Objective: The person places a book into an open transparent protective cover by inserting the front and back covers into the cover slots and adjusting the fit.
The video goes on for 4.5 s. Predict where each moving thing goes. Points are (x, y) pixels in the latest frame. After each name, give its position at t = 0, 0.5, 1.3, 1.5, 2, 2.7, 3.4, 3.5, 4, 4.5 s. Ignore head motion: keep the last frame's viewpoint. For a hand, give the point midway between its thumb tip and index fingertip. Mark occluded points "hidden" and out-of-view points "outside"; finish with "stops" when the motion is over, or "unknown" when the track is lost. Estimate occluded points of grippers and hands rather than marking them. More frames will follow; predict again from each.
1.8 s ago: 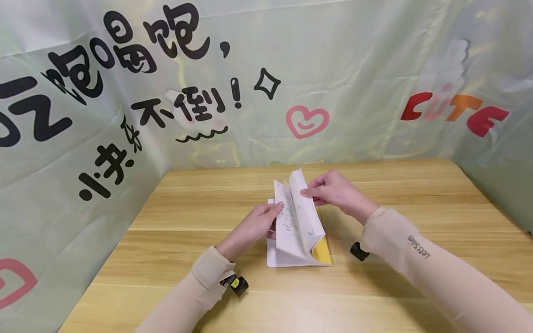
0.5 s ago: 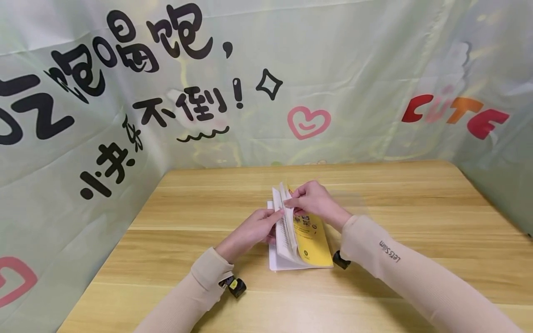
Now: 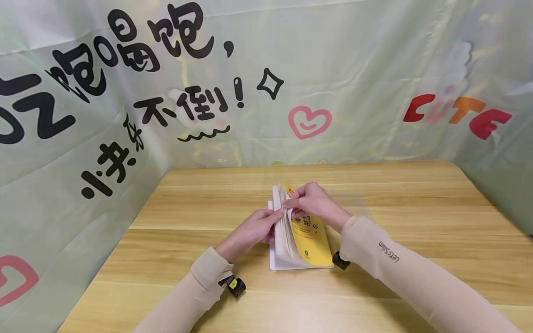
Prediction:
left hand: (291, 218) (289, 218) (276, 225) (273, 227) (269, 223) (317, 209) (325, 220) (324, 221) (322, 225) (321, 228)
right hand: (290, 207) (291, 207) (314, 196) (317, 197) (328, 198) (332, 201) (337, 219) (339, 222) (349, 228) (351, 227)

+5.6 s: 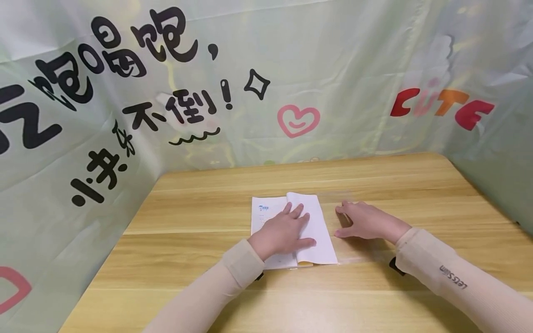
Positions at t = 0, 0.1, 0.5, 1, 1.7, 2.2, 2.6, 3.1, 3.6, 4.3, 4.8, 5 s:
left hand: (317, 229) (317, 230) (318, 230) (320, 231) (323, 230) (321, 231) (323, 231) (326, 231) (328, 229) (307, 224) stops

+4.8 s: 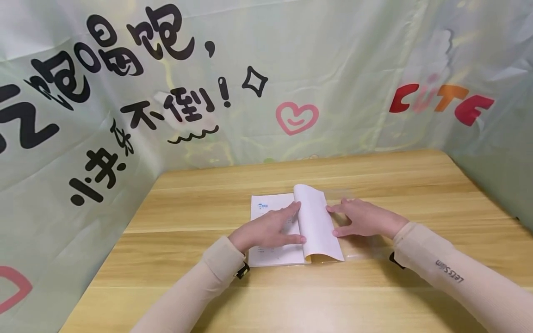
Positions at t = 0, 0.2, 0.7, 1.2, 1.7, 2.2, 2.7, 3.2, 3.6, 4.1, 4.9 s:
yellow paperback book: (297, 227) (297, 226) (298, 227) (300, 227) (304, 226) (304, 226) (305, 226) (308, 226) (311, 225) stops
left hand: (307, 221) (308, 221) (308, 219) (313, 222) (318, 224) (310, 225) (313, 224) (318, 225) (320, 226) stops

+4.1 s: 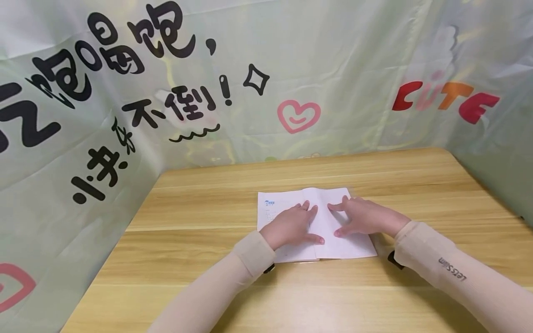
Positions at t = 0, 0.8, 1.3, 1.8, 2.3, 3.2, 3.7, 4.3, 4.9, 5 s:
yellow paperback book: (316, 224) (315, 224) (317, 222) (315, 220) (321, 218) (337, 215) (325, 218) (320, 223) stops
transparent plastic book cover: (336, 222) (336, 223) (342, 221) (335, 217) (334, 215) (344, 212) (338, 210) (322, 222) stops
left hand: (325, 225) (324, 225) (324, 224) (321, 221) (312, 219) (303, 228) (303, 227) (298, 221) stops
right hand: (336, 222) (355, 197) (365, 206) (351, 204) (354, 199) (362, 188) (343, 180) (317, 213) (314, 233) (314, 235)

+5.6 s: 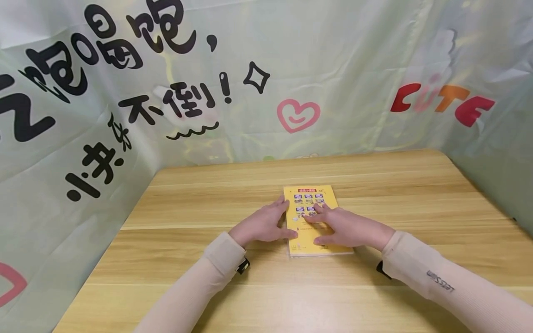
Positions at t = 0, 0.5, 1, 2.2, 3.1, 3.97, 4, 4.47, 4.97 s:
yellow paperback book: (316, 219) (313, 215) (313, 215) (313, 215) (312, 212) (311, 212) (312, 212) (309, 213) (306, 212)
transparent plastic book cover: (316, 219) (313, 215) (313, 215) (313, 215) (312, 212) (311, 212) (312, 212) (309, 213) (306, 212)
right hand: (313, 232) (312, 226) (322, 226) (349, 241) (345, 246) (343, 248) (343, 249) (343, 250) (335, 246)

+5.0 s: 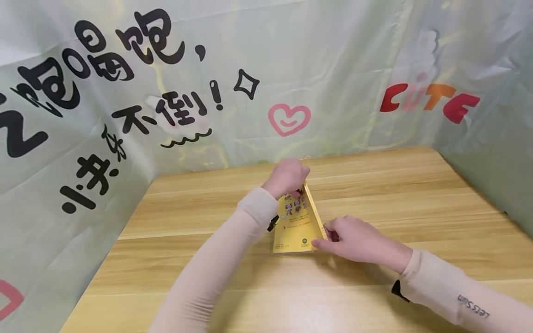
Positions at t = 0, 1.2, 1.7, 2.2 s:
yellow paperback book: (298, 215) (316, 202) (334, 199) (308, 222)
transparent plastic book cover: (298, 215) (316, 202) (334, 199) (310, 222)
left hand: (309, 176) (308, 161) (309, 163) (287, 188)
right hand: (327, 247) (340, 189) (348, 176) (345, 186)

